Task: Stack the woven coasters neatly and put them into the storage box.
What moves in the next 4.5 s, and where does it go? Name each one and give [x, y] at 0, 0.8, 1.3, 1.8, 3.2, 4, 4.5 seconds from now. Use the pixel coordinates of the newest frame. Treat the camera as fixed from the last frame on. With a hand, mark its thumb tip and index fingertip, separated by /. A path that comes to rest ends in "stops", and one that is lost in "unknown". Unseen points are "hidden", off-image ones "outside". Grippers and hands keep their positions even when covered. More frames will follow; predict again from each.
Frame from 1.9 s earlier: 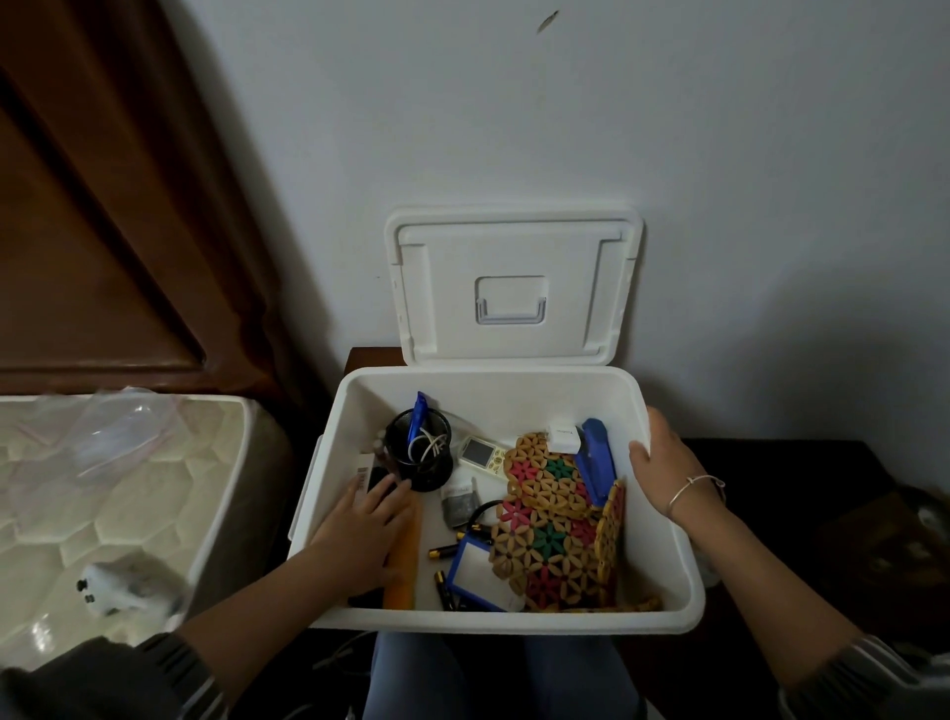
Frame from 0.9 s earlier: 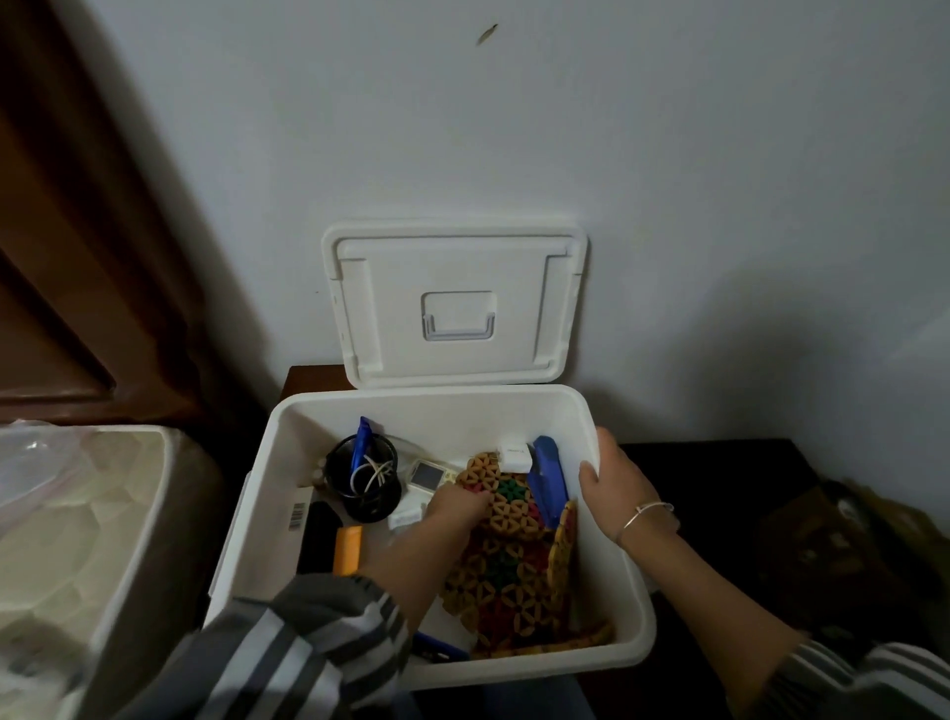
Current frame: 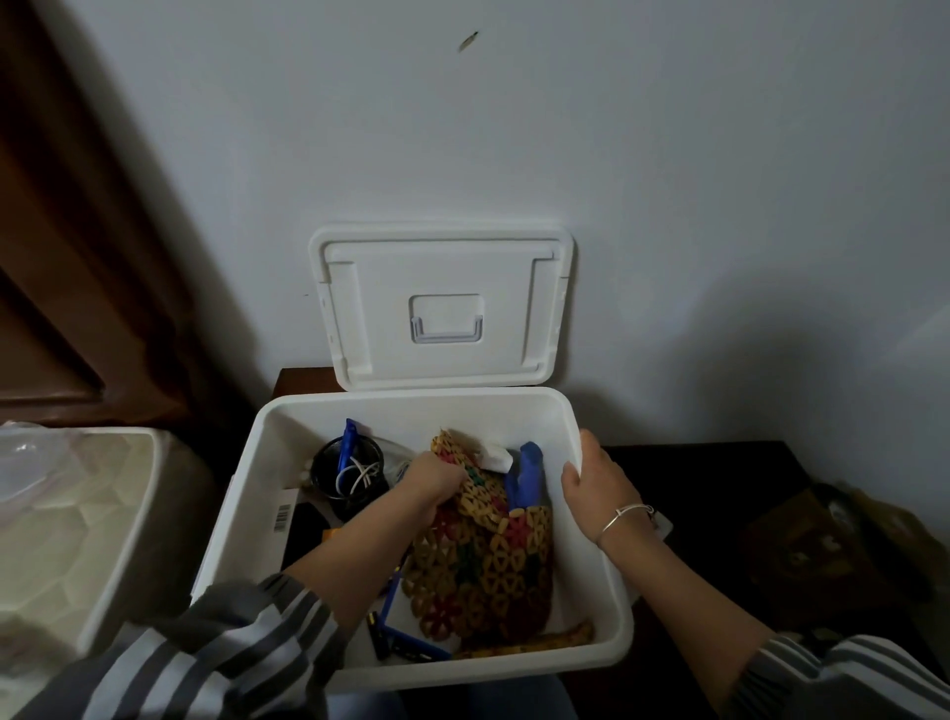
stack of woven flower coasters: [472, 527] [354, 456] [301, 490] [390, 519] [346, 481] [361, 512] [356, 516]
woven flower coaster: [531, 561] [531, 561] [489, 568] [409, 443] [394, 485] hidden hidden
left hand: [461, 473]/[457, 481] [312, 436]/[340, 426] [253, 486]/[284, 460] [356, 483]/[361, 441] [339, 495]/[358, 462] [342, 525]/[351, 488] [334, 532]/[340, 496]
right hand: [568, 462]/[573, 441] [518, 512]/[497, 466] [515, 519]/[515, 519] [458, 389]/[451, 388] [467, 440]/[447, 425] [495, 531]/[479, 513] [492, 609]/[496, 619]

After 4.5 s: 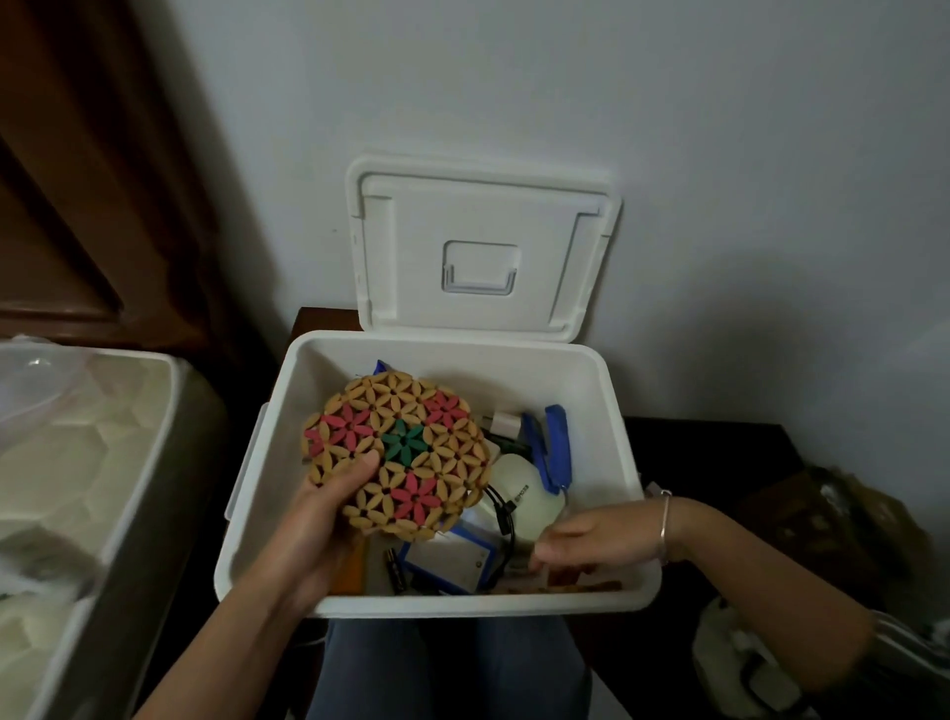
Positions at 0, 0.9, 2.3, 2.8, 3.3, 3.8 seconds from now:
white plastic storage box: [441, 472] [441, 472] [459, 471] [454, 419] [451, 378] [449, 366]
stack of woven flower coasters: [396, 453] [409, 459] [246, 538] [263, 446] [284, 389] [285, 370]
woven flower coaster: [564, 586] [485, 444] hidden hidden hidden hidden
left hand: [377, 466]/[378, 433] [390, 450]/[411, 436] [220, 563]/[251, 516] [247, 459]/[274, 432] [268, 394]/[289, 376] [277, 375]/[291, 359]
right hand: [528, 552]/[524, 562] [518, 393]/[505, 386] [491, 571]/[481, 547] [478, 494]/[468, 478] [475, 437]/[471, 428] [472, 422]/[467, 410]

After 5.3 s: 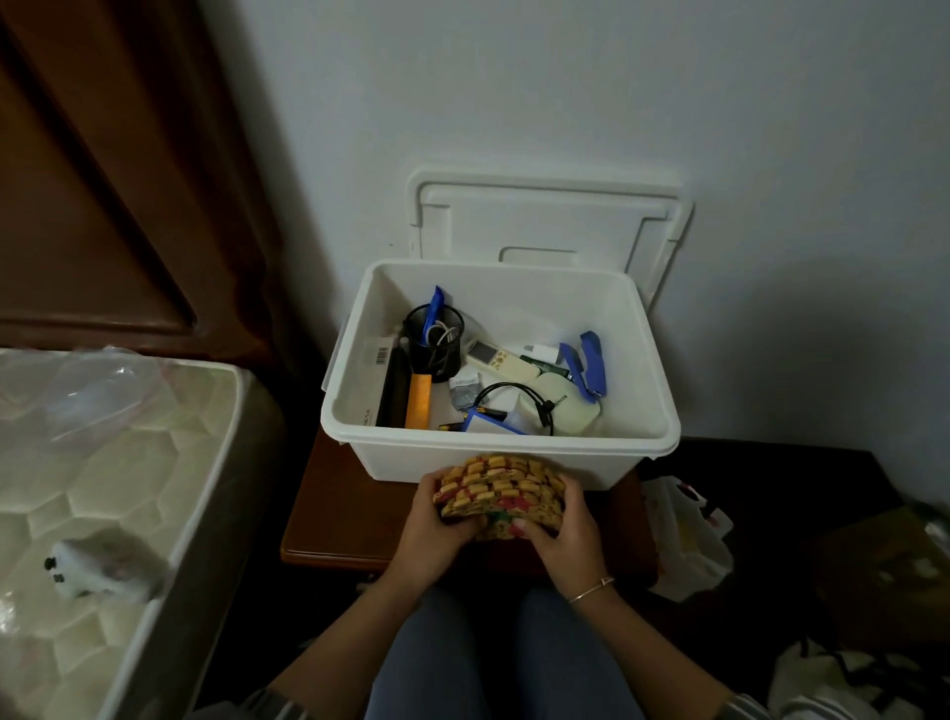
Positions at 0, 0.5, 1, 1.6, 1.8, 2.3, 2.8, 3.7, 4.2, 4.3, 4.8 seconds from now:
stack of woven flower coasters: [500, 494] [516, 494] [503, 495] [517, 494] [522, 491] [515, 504] stops
left hand: [489, 520]/[461, 470] [461, 461]/[467, 463] [446, 487]/[475, 483] [513, 509]/[492, 454] [524, 523]/[503, 465] [501, 523]/[476, 456] [509, 518]/[487, 474] [515, 528]/[482, 461] [519, 527]/[485, 461] [522, 526]/[484, 458] [513, 521]/[494, 487]
right hand: [515, 523]/[547, 472] [517, 527]/[554, 472] [511, 526]/[548, 472] [512, 525]/[542, 475] [515, 524]/[546, 468] [513, 532]/[541, 485] [521, 506]/[547, 465] [562, 473]/[543, 468] [511, 471]/[548, 457] [508, 472]/[545, 458] [514, 520]/[541, 471]

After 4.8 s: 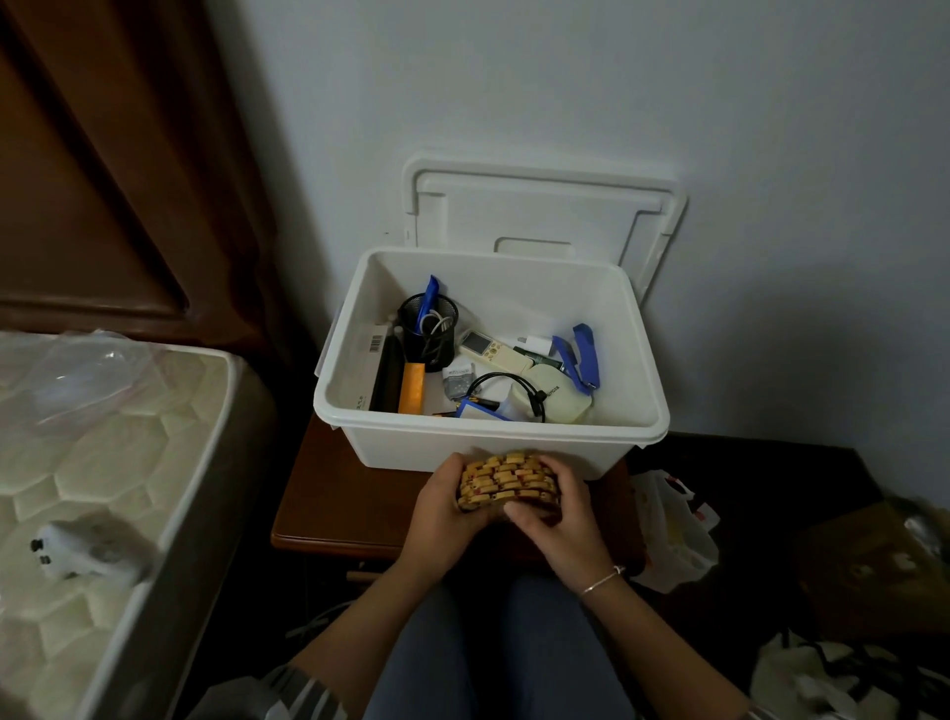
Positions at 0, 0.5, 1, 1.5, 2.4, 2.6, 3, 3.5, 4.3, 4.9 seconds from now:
stack of woven flower coasters: [508, 484] [500, 503] [491, 524] [510, 495] [500, 493] [498, 501] [505, 488] [501, 486] [510, 488] [514, 532]
left hand: [504, 507]/[486, 473] [496, 523]/[475, 491] [479, 534]/[464, 488] [496, 523]/[481, 473] [491, 514]/[490, 464] [491, 521]/[482, 471] [492, 513]/[473, 460] [498, 509]/[478, 458] [507, 512]/[482, 470] [515, 561]/[502, 506]
right hand: [505, 505]/[532, 459] [517, 522]/[543, 453] [512, 550]/[522, 483] [528, 518]/[526, 465] [508, 515]/[530, 448] [503, 528]/[527, 471] [508, 516]/[540, 461] [505, 517]/[534, 465] [514, 516]/[541, 473] [531, 539]/[526, 488]

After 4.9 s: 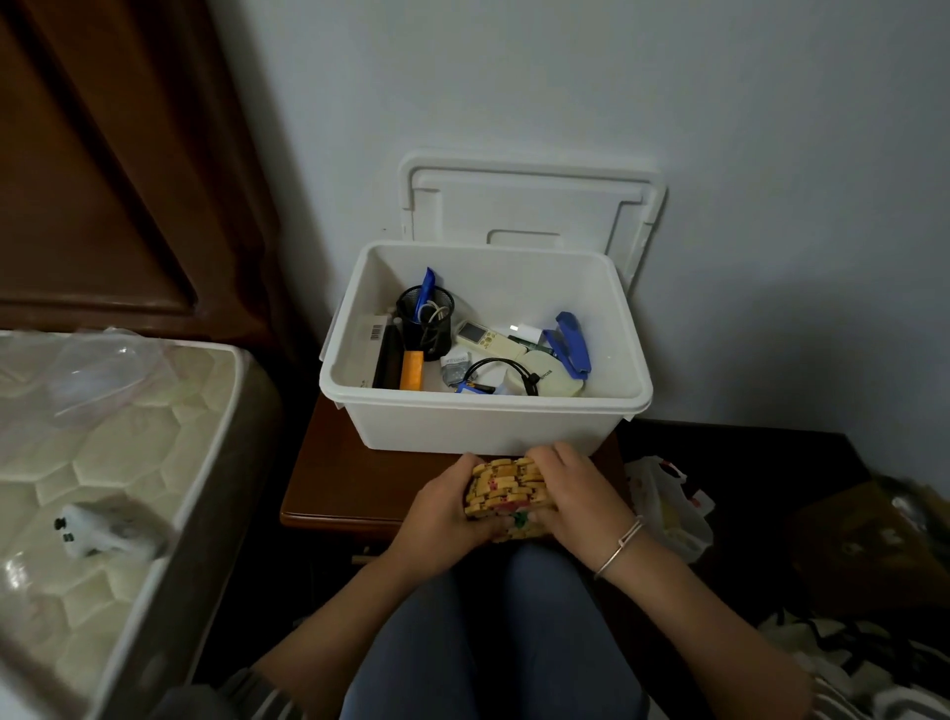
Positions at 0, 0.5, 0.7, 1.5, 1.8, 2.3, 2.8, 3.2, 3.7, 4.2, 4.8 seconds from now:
white plastic storage box: [485, 343] [485, 343] [485, 343] [485, 343] [485, 343] [485, 343] [485, 343] [485, 343] [492, 350] [499, 385] [507, 431]
stack of woven flower coasters: [509, 496] [511, 474] [510, 449] [522, 454] [522, 457] [517, 461] [499, 500] [478, 531] [382, 491] [325, 470] [421, 412]
left hand: [510, 522]/[497, 472] [498, 492]/[480, 446] [501, 470]/[481, 426] [523, 485]/[499, 420] [520, 488]/[496, 427] [518, 483]/[492, 446] [502, 494]/[488, 464] [457, 557]/[452, 494] [352, 519]/[355, 455] [295, 508]/[308, 444] [409, 435]/[401, 393]
right hand: [525, 502]/[519, 455] [523, 493]/[540, 442] [524, 470]/[541, 422] [515, 492]/[559, 434] [521, 492]/[562, 439] [517, 491]/[549, 452] [511, 493]/[525, 463] [493, 511]/[493, 478] [507, 411]/[506, 385] [530, 437]/[519, 436] [543, 569]/[535, 548]

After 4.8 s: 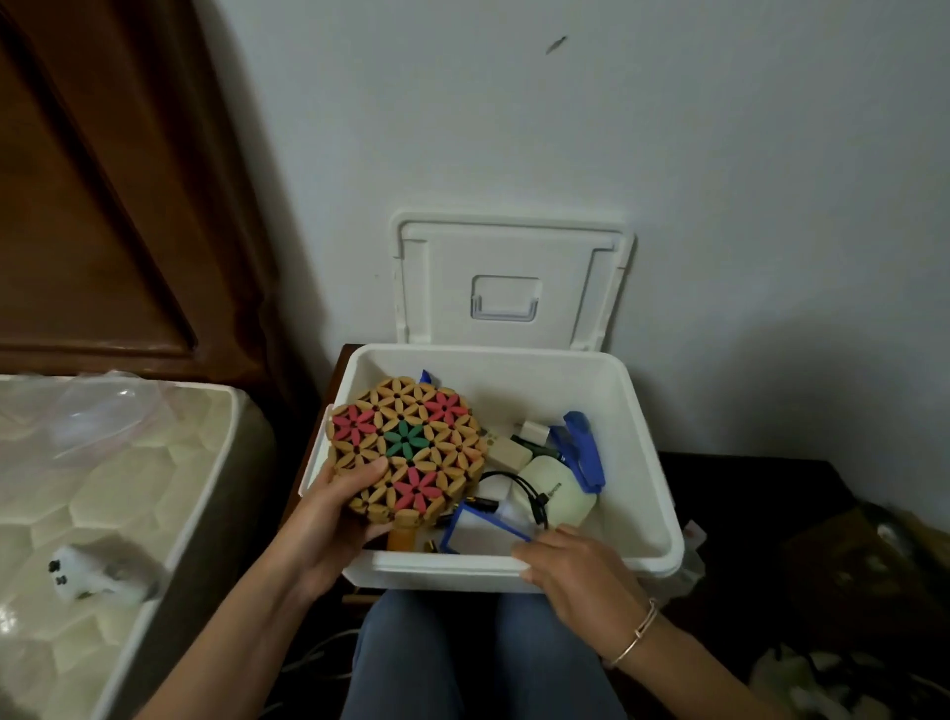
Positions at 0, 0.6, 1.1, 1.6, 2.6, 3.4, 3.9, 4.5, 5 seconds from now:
stack of woven flower coasters: [407, 450] [382, 424] [389, 421] [384, 421] stops
pale green square case: [555, 491] [549, 485] [544, 480] [546, 485] [542, 494] [520, 416] [507, 419] [498, 417] [498, 417]
left hand: [394, 472]/[388, 432] [372, 449]/[365, 407] [377, 445]/[368, 409] [370, 445]/[360, 410] [367, 445]/[359, 410] [369, 440]/[360, 405] [370, 443]/[362, 410] [371, 442]/[363, 409] [365, 442]/[355, 408]
right hand: [524, 600]/[516, 580] [531, 507]/[537, 460] [524, 530]/[538, 450] [522, 521]/[539, 447] [580, 527]/[521, 456] [530, 472]/[548, 403] [523, 474]/[526, 407] [547, 577]/[550, 537] [558, 561]/[556, 542]

